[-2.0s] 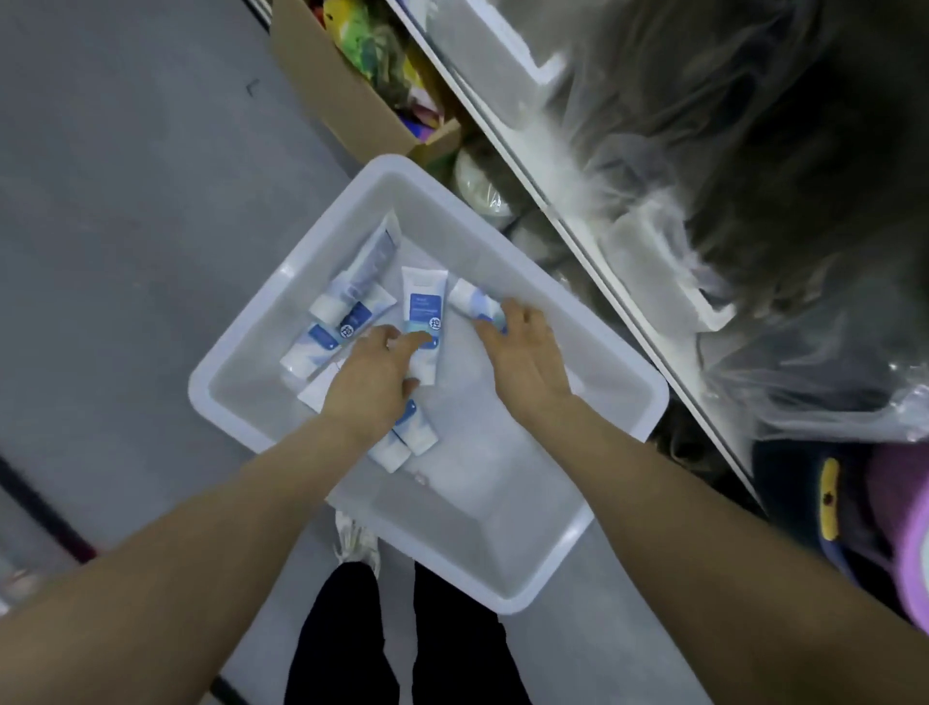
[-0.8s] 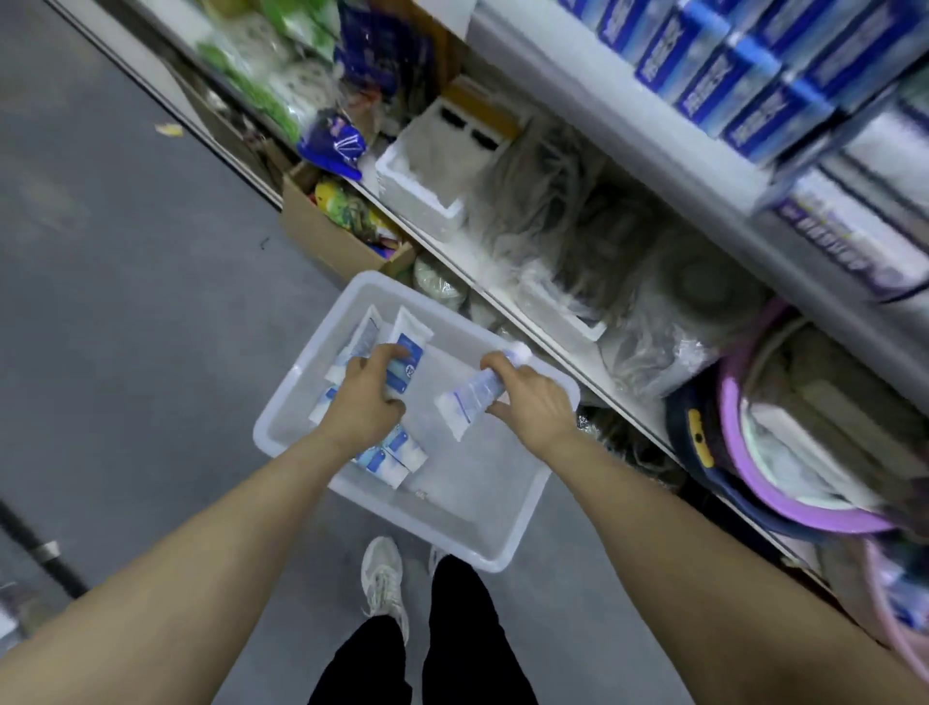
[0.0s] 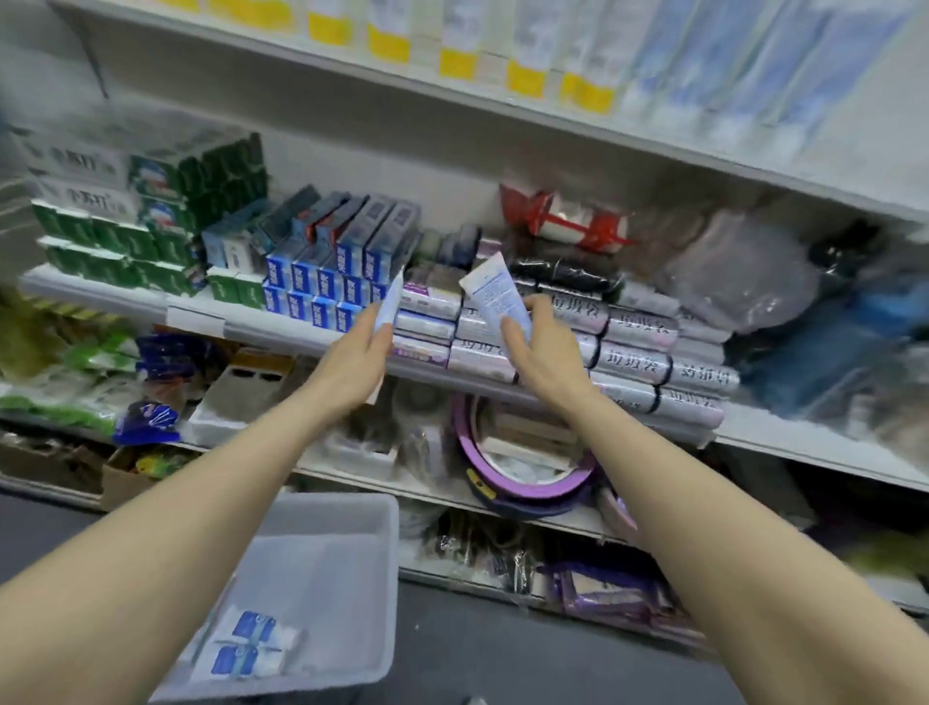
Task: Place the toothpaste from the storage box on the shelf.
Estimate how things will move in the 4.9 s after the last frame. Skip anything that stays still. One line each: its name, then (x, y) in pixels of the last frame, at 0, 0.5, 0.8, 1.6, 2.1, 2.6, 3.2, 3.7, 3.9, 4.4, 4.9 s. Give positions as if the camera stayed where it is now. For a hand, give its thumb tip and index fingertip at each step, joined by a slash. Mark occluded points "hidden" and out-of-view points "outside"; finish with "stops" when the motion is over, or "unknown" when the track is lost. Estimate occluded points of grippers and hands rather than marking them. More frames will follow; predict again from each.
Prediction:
white and blue toothpaste tube: (388, 310) (701, 104) (831, 22) (810, 37) outside outside (907, 92) (911, 85) stops
white and blue toothpaste tube: (501, 304) (833, 115) outside (840, 78) (842, 78) (844, 79) (844, 79) (844, 79) (844, 79) hidden hidden
left hand: (388, 321)/(380, 298) (731, 120)/(692, 74) (868, 33)/outside (847, 47)/(793, 3) outside (872, 110)/(837, 63) (812, 140)/(788, 120) (816, 133)/(788, 103) (801, 121)/(789, 75) (555, 176)/(549, 127) (240, 412)/(223, 379)
right hand: (508, 319)/(519, 311) (821, 122)/(854, 110) outside (823, 86)/(842, 83) outside outside outside outside outside (669, 164)/(675, 131) (346, 406)/(346, 383)

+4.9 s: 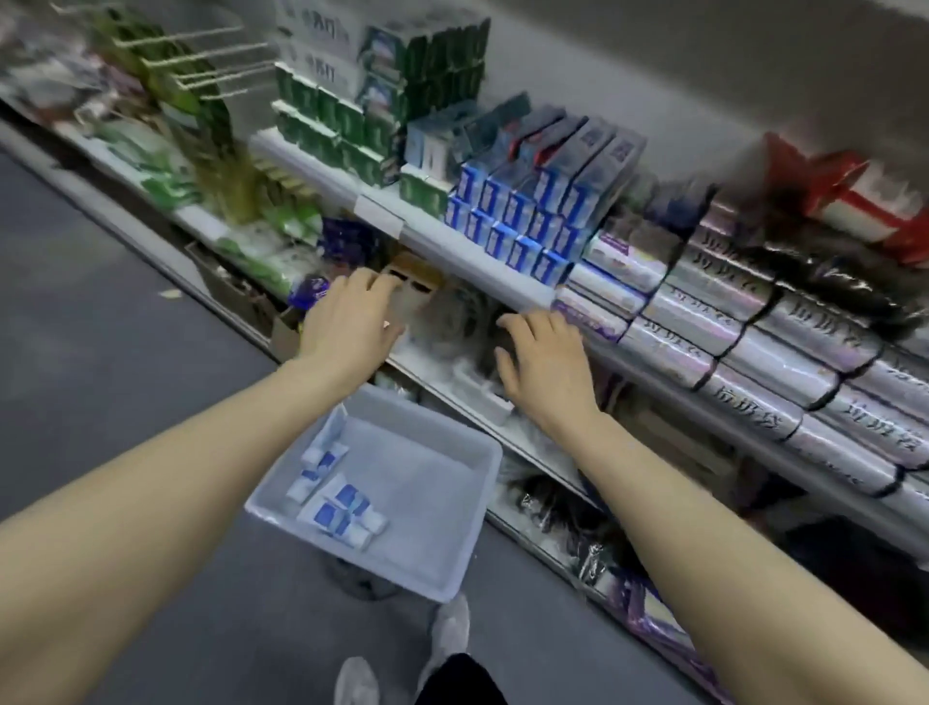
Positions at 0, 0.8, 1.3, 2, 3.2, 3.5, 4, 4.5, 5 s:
white and blue toothpaste tube: (325, 435) (325, 435) (339, 433) (347, 447) (889, 170) outside outside outside outside
white and blue toothpaste tube: (353, 501) (353, 501) (353, 495) (414, 449) outside hidden hidden outside hidden
left hand: (402, 324)/(395, 285) (315, 483)/(309, 461) (327, 472)/(329, 456) (343, 458)/(334, 463) outside/(881, 184) outside outside outside outside
right hand: (502, 354)/(508, 329) (368, 478)/(367, 464) (356, 505)/(361, 481) (412, 458)/(412, 450) outside outside outside outside outside

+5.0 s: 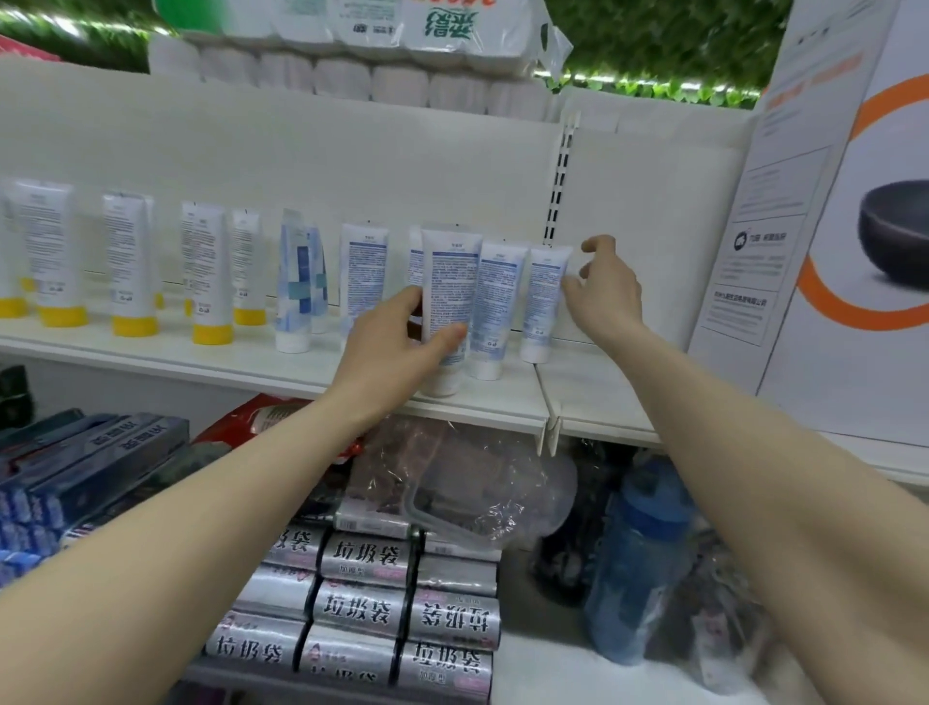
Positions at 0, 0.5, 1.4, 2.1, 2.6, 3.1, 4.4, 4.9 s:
white and blue toothpaste tube: (449, 305) (557, 317) (552, 315) (555, 304) stops
left hand: (463, 321)/(455, 297) (571, 339)/(561, 330) (479, 364)/(482, 364) (336, 366)/(348, 338) outside outside outside outside
right hand: (571, 274)/(587, 250) (586, 258)/(588, 271) (568, 258)/(569, 246) (484, 315)/(492, 288) (110, 519)/(132, 487) outside outside outside

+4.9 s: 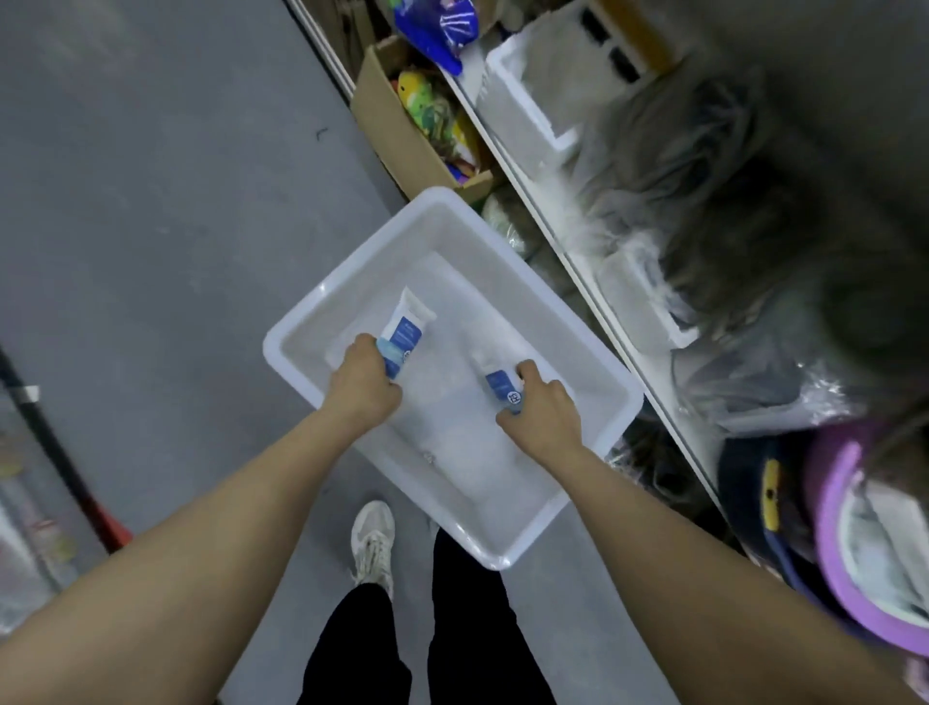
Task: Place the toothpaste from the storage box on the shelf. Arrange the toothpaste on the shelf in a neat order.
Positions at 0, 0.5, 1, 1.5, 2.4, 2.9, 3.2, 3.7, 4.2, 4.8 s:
white and blue toothpaste tube: (402, 336) (703, 363) hidden hidden hidden hidden hidden hidden hidden hidden
white and blue toothpaste tube: (502, 385) outside hidden hidden hidden hidden hidden hidden hidden hidden
left hand: (386, 383)/(377, 356) (695, 430)/(637, 380) unknown
right hand: (510, 411)/(517, 379) (904, 554)/outside unknown

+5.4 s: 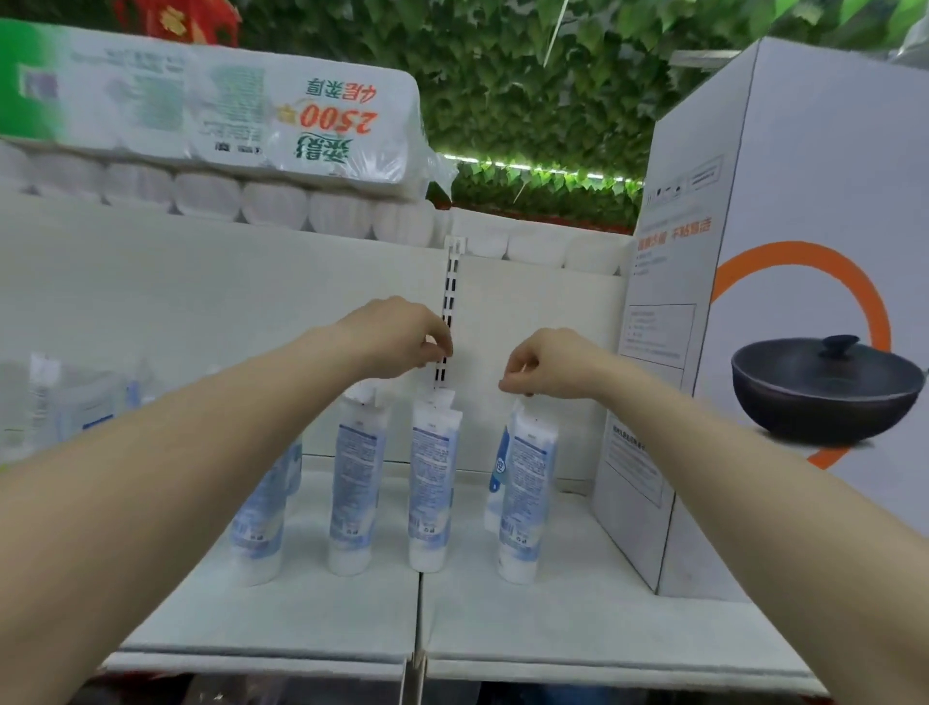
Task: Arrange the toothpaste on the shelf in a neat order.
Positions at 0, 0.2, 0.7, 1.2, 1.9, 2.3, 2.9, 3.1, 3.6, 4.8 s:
white and blue toothpaste tube: (431, 486) (431, 486) (431, 486) (431, 486) (431, 486) (443, 493) (453, 483) (454, 479) (451, 488) (451, 488)
white and blue toothpaste tube: (440, 398) (441, 400) (450, 429) (459, 446) (445, 450) stops
white and blue toothpaste tube: (525, 496) (525, 496) (525, 496) (525, 496) (525, 496) (520, 498) (521, 490) (519, 491) (509, 515) (509, 515)
white and blue toothpaste tube: (293, 468) (293, 468) (293, 468) (293, 468) (293, 468) hidden hidden hidden hidden (276, 396)
left hand: (443, 346)/(449, 350) (463, 370)/(454, 384) (433, 387)/(443, 385) (439, 383)/(453, 383) (467, 385)/(457, 399) (489, 412)/(450, 426) (448, 396)/(465, 394) (448, 395)/(464, 390) (285, 320)/(313, 328) (303, 377)/(291, 378)
right hand: (500, 383)/(506, 386) (500, 396)/(504, 398) (515, 398)/(500, 386) (519, 393)/(496, 390) (564, 404)/(523, 403) (535, 436)/(517, 417) (526, 421)/(514, 411) (524, 420)/(511, 411) (442, 350)/(422, 355) (355, 385)/(352, 380)

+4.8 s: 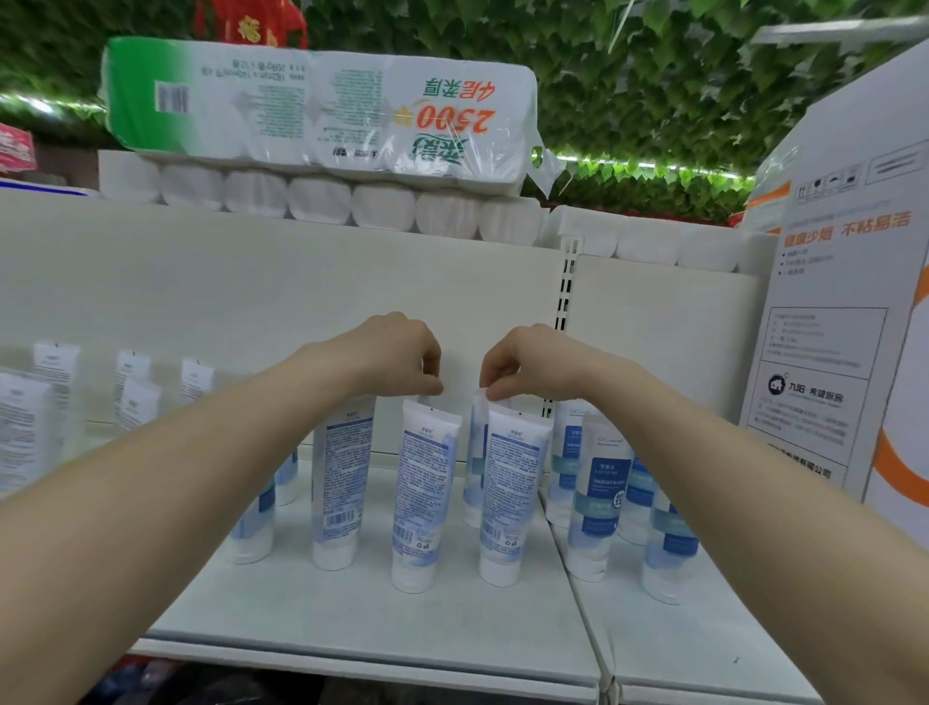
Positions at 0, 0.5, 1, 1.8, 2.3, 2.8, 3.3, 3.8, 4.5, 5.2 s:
white and blue toothpaste tube: (414, 403) (412, 423) (404, 453) stops
white and blue toothpaste tube: (286, 468) (286, 468) (286, 468) (286, 468) (286, 468) (286, 468) (286, 468) (286, 468) (255, 426) (250, 429)
left hand: (440, 383)/(427, 384) (411, 373)/(431, 375) (434, 341)/(448, 336) (456, 406)/(454, 410) (423, 398)/(445, 390) (422, 404)/(443, 391) (259, 334)/(294, 331) (250, 336)/(281, 337) (275, 367)/(292, 358) (255, 337)/(285, 332)
right hand: (490, 392)/(484, 386) (487, 388)/(480, 383) (524, 368)/(491, 371) (513, 422)/(505, 411) (509, 419)/(501, 409) (507, 418)/(500, 404) (420, 365)/(409, 364) (377, 343)/(347, 354) (336, 378)/(331, 373) (337, 349)/(337, 350)

